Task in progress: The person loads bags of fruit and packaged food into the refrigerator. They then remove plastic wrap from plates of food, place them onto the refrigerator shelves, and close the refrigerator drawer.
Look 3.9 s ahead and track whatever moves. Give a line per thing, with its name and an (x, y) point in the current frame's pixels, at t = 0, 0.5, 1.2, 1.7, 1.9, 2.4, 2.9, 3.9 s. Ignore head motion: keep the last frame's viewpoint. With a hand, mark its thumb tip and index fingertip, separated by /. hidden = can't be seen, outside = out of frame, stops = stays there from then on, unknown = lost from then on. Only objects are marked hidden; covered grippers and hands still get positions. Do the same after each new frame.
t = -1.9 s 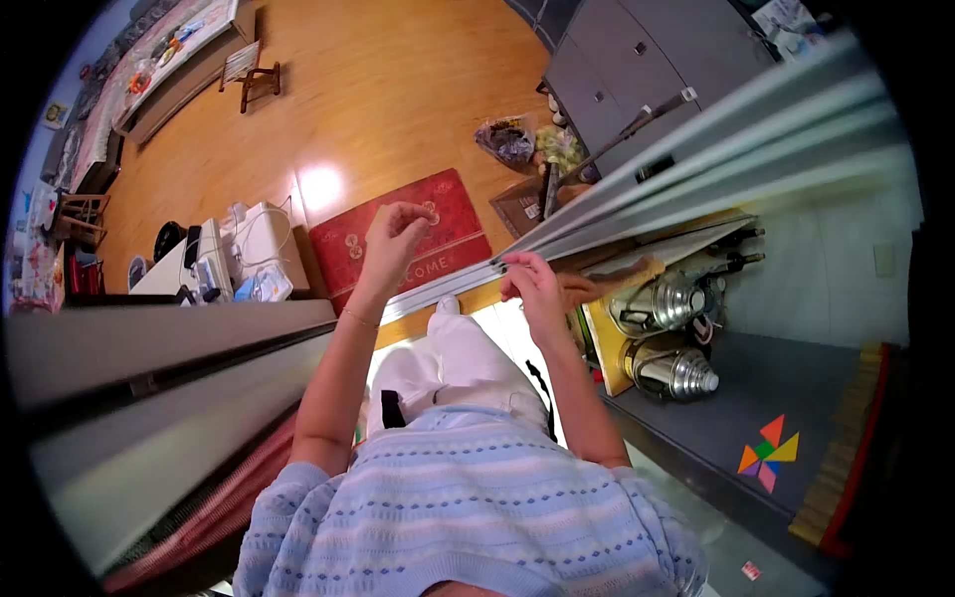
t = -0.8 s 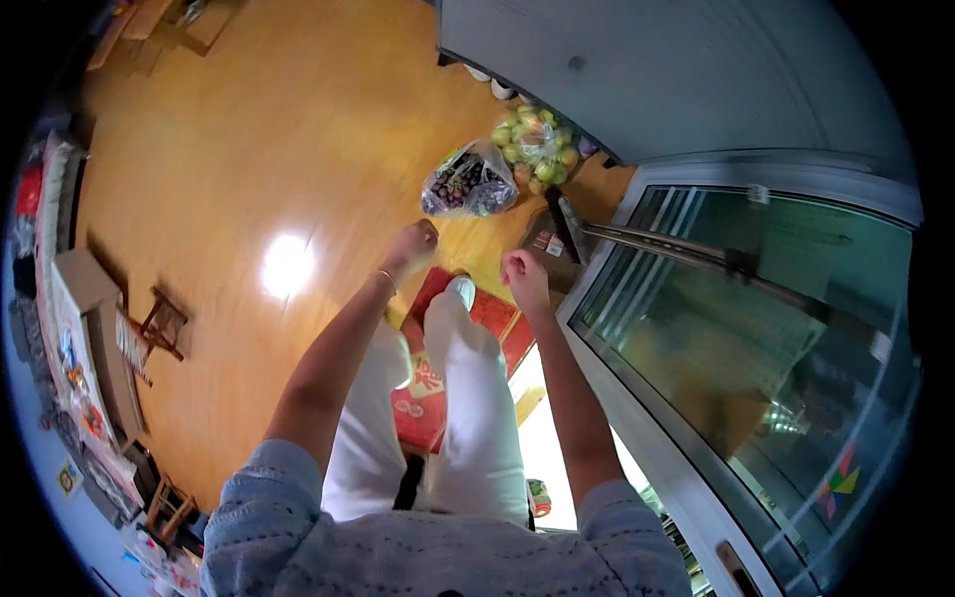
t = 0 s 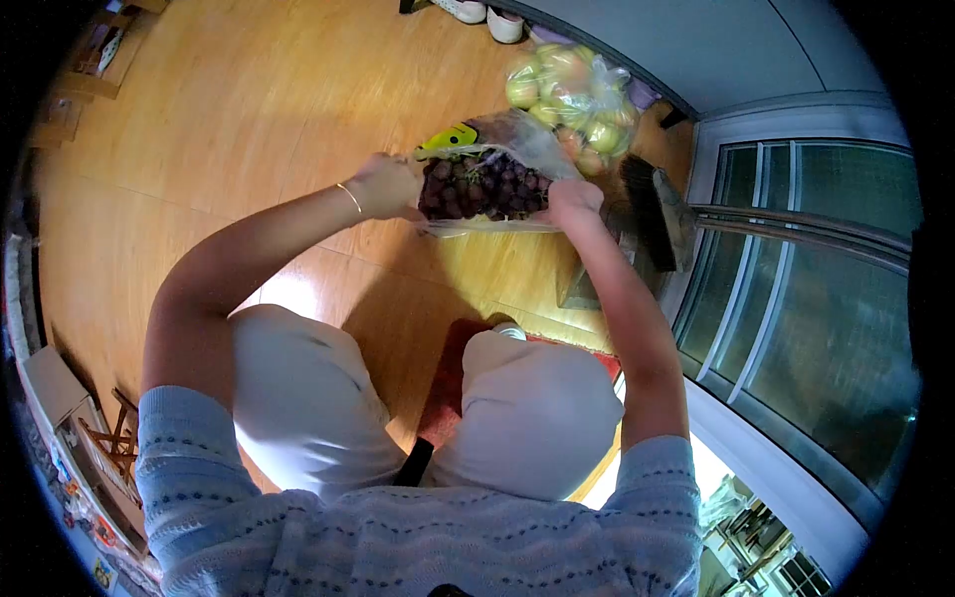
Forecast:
bag of reddish-purple grapes: (485, 179) (496, 172) (496, 180) (475, 201) (477, 205) (466, 194) (508, 251) (554, 283)
bag of yellow-green apples: (571, 104) (571, 104) (571, 104) (571, 104) (571, 104) (571, 104) (571, 104) (528, 133)
left hand: (417, 218)/(406, 182) (419, 228)/(398, 168) (413, 190)/(410, 191) (467, 161)/(466, 161) (478, 164)/(477, 157) (488, 135)/(491, 130) (601, 100)/(600, 77) (532, 97)/(550, 99)
right hand: (535, 216)/(561, 202) (601, 170)/(626, 148) (605, 174)/(595, 157) (508, 159)/(500, 169) (448, 204)/(473, 165) (480, 172)/(485, 177) (580, 228)/(567, 234) (682, 291)/(669, 282)

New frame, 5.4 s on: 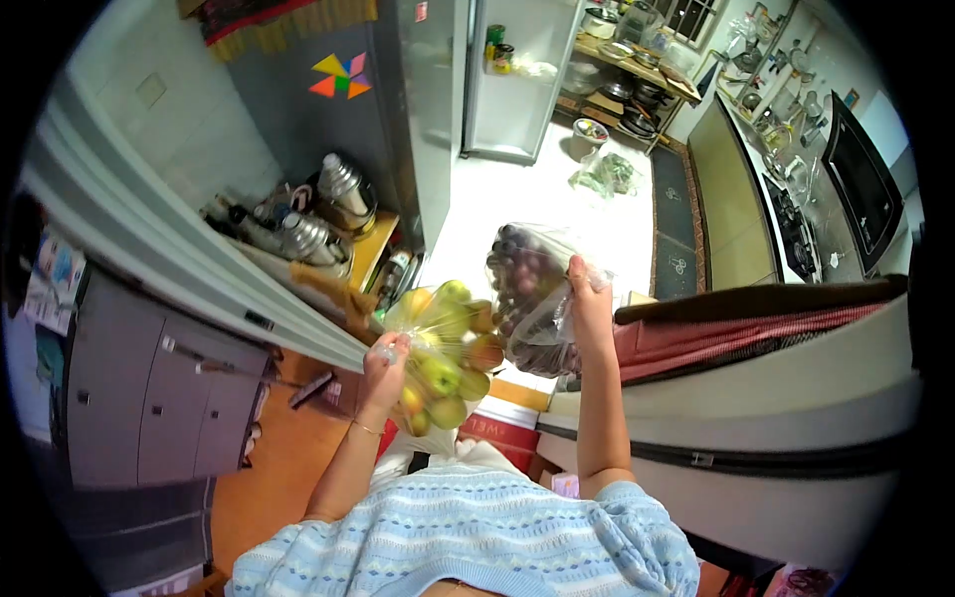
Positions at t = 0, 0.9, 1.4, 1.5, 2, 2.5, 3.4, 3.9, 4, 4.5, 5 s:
bag of reddish-purple grapes: (537, 296) (566, 102) (508, 51) (496, 51) (441, 73) (432, 87) (406, 58) (382, 69) (377, 78) (382, 75) (410, 59)
bag of yellow-green apples: (442, 355) (508, 132) (492, 101) (489, 100) (481, 109) (470, 118) (474, 113) (467, 108) (467, 111) (462, 93) (447, 93)
left hand: (406, 339)/(409, 344) (488, 119)/(489, 126) (488, 94)/(491, 99) (486, 93)/(490, 98) (489, 108)/(488, 109) (481, 115)/(482, 117) (489, 114)/(488, 112) (483, 108)/(482, 107) (484, 111)/(483, 110) (469, 94)/(472, 96) (454, 92)/(459, 96)
right hand: (574, 258)/(561, 269) (578, 87)/(574, 95) (515, 39)/(517, 46) (501, 40)/(502, 45) (440, 63)/(444, 67) (429, 74)/(432, 79) (395, 39)/(403, 40) (375, 44)/(374, 44) (370, 50)/(368, 49) (372, 43)/(361, 45) (392, 39)/(399, 37)

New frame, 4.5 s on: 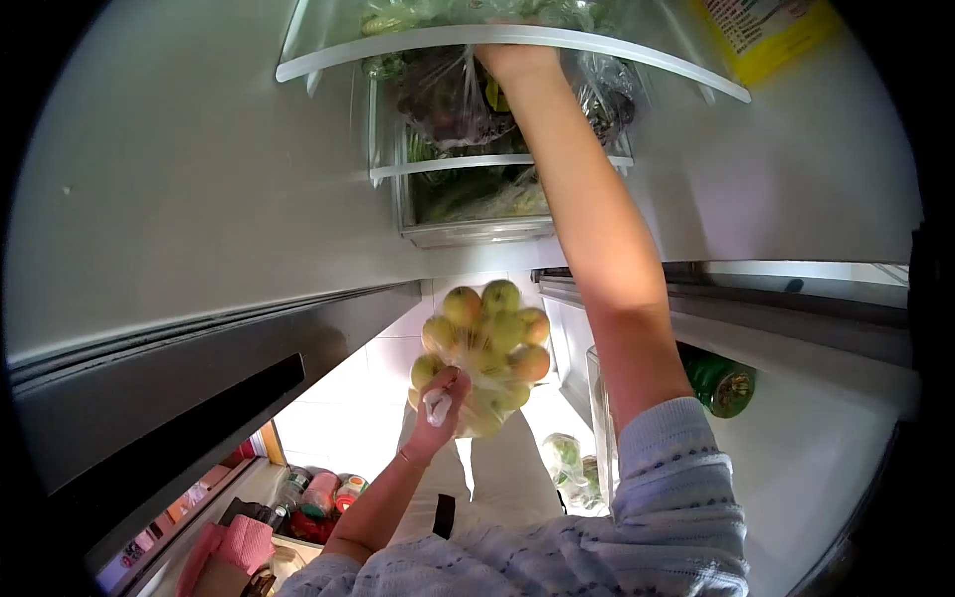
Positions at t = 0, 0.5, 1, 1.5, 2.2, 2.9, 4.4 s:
bag of reddish-purple grapes: (452, 101) (474, 161) (556, 272) (548, 340) (531, 362) (520, 351) (511, 334)
bag of yellow-green apples: (480, 351) (462, 316) (456, 265) (466, 206) (439, 145) (430, 140) (421, 146)
left hand: (465, 380)/(461, 389) (451, 343)/(452, 355) (434, 277)/(445, 276) (462, 193)/(463, 180) (415, 110)/(421, 106) (488, 181)/(479, 144) (514, 209)/(510, 207)
right hand: (530, 1)/outside (530, 44)/(542, 58) (664, 229)/(678, 281) (633, 365)/(625, 364) (583, 380)/(575, 391) (572, 359)/(564, 376) (563, 343)/(553, 352)

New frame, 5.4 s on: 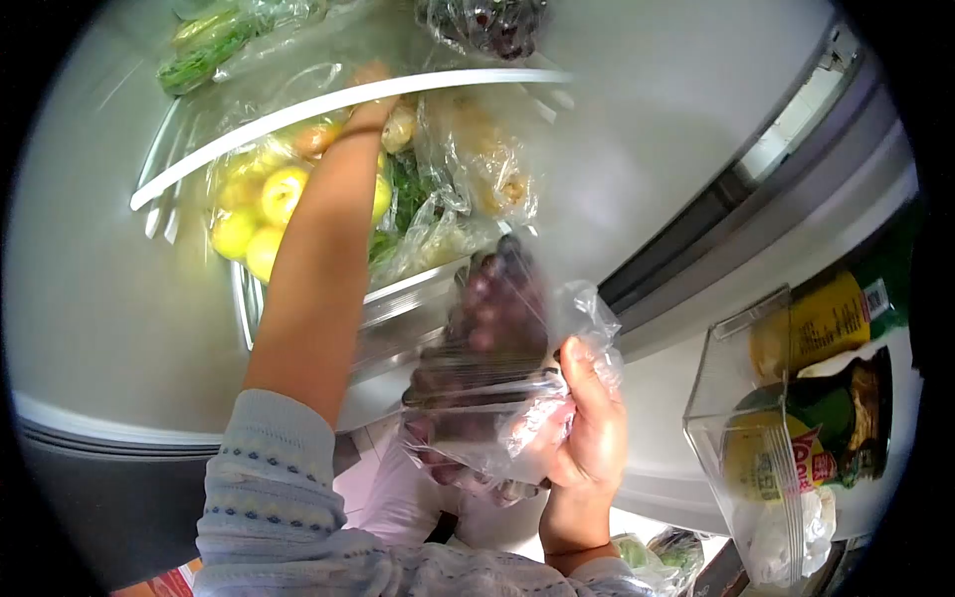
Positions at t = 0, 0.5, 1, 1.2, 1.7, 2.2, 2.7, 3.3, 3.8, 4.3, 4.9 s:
bag of reddish-purple grapes: (485, 373) (482, 399) (494, 423) (483, 423) (477, 426) (498, 395) (492, 403) (497, 380) (447, 254) (439, 190) (438, 168)
bag of round flatbreads: (394, 122) (420, 125) (423, 267) (346, 125) (253, 55) (217, 91) stops
bag of folded yellow crepes: (485, 157) (485, 157) (485, 157) (485, 157) (485, 157) (485, 157) (471, 153) (421, 186) (312, 295) (331, 343) (370, 354)
left hand: (393, 81)/(381, 77) (389, 66)/(375, 71) (345, 195)/(337, 171) (122, 58)/(130, 31) outside (256, 18)/(228, 7) (500, 127)/(456, 122) (387, 194)/(404, 178) (286, 334)/(273, 286) (307, 390)/(290, 338) (341, 405)/(323, 350)
right hand: (576, 345)/(563, 358) (586, 365)/(569, 375) (595, 369)/(584, 389) (586, 361)/(578, 378) (577, 352)/(562, 363) (588, 338)/(573, 340) (588, 350)/(576, 352) (604, 310)/(590, 316) (522, 126)/(525, 147) (453, 84)/(453, 85) (436, 91)/(446, 84)

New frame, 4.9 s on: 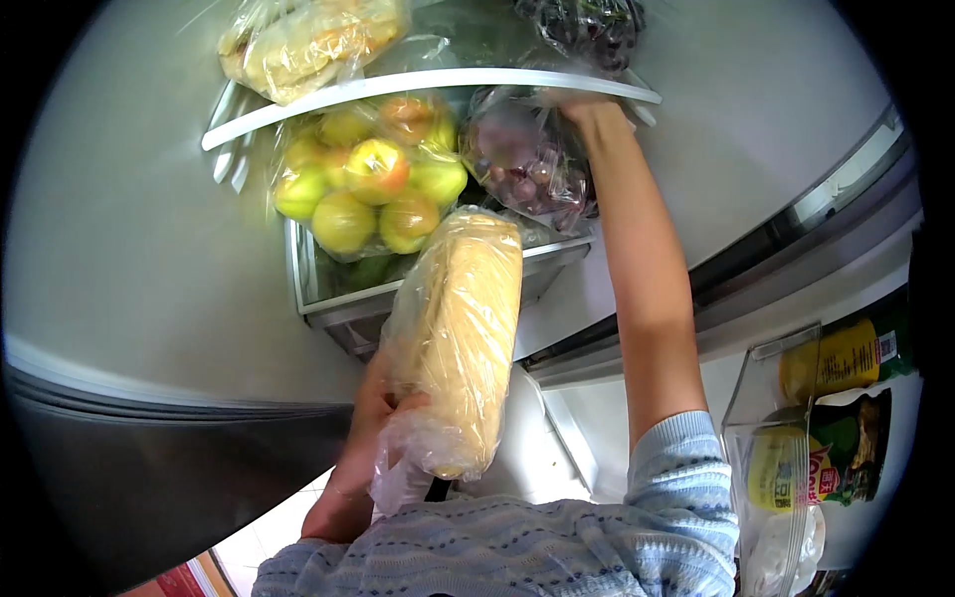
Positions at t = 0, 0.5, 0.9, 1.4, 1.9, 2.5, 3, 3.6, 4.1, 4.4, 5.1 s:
bag of reddish-purple grapes: (525, 158) (521, 156) (509, 156) (497, 139) (516, 141) (511, 140) (502, 138) (526, 146) stops
bag of folded yellow crepes: (460, 340) (459, 336) (477, 325) (502, 293) (476, 316) (463, 321) (463, 313) (456, 315) (438, 337) (416, 364) (388, 385)
bag of black grapes: (585, 30) (585, 30) (585, 30) (585, 30) (585, 30) (585, 30) (585, 30) (585, 30) (580, 10) (624, 36) (541, 246)
left hand: (434, 393)/(411, 333) (438, 383)/(416, 328) (452, 368)/(428, 317) (489, 334)/(461, 289) (458, 359)/(433, 313) (439, 373)/(413, 318) (440, 372)/(414, 315) (427, 370)/(409, 314) (415, 390)/(391, 335) (394, 420)/(371, 363) (362, 435)/(350, 392)
right hand: (536, 82)/(542, 77) (529, 65)/(531, 57) (516, 70)/(519, 67) (498, 46)/(509, 35) (529, 85)/(532, 85) (500, 76)/(519, 65) (483, 65)/(491, 52) (547, 111)/(564, 88) outside outside (614, 226)/(609, 214)

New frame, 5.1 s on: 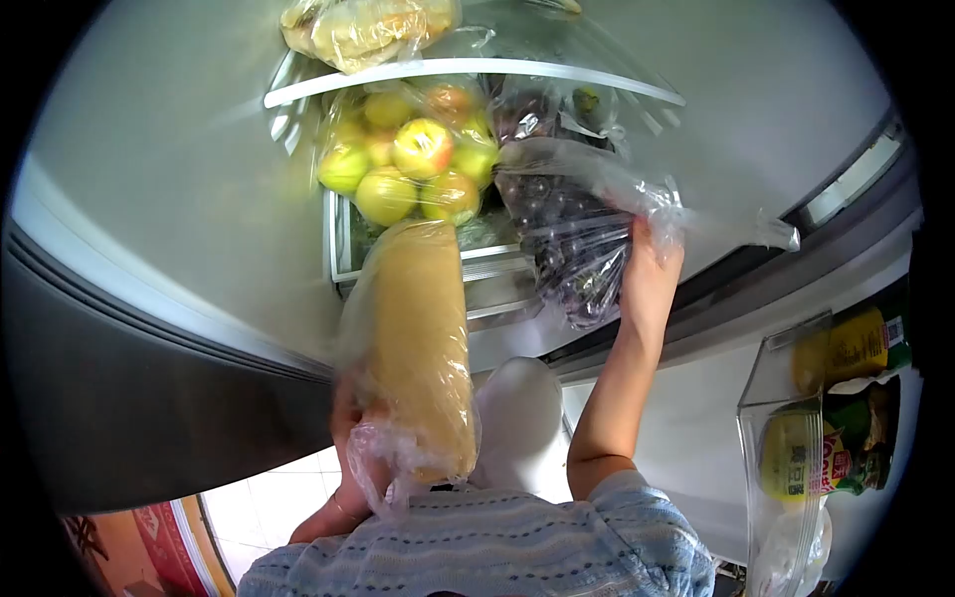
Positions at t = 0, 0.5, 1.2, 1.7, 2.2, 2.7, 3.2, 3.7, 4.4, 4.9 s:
bag of yellow-green apples: (409, 152) (409, 152) (409, 152) (409, 152) (409, 152) (426, 173) (418, 170) (426, 201) (419, 196) (419, 195)
bag of folded yellow crepes: (418, 351) (425, 341) (514, 216) (633, 30) (627, 53) stops
bag of black grapes: (570, 236) (521, 238) (534, 239) (536, 247) (536, 248) (560, 274) (571, 279) (578, 280) (573, 291) (519, 370)
left hand: (388, 395)/(379, 357) (382, 374)/(382, 346) (410, 289)/(436, 245) outside outside (448, 121)/(425, 111) (447, 118)/(408, 121) (458, 148)/(425, 158) (360, 27)/(360, 37) (310, 37)/(334, 28)
right hand: (639, 214)/(634, 204) (589, 228)/(590, 217) (614, 221)/(606, 209) (620, 233)/(607, 231) (612, 231)/(603, 223) (637, 269)/(641, 247) (647, 264)/(654, 249) (654, 263)/(657, 244) (658, 280)/(651, 258) (600, 350)/(592, 322)

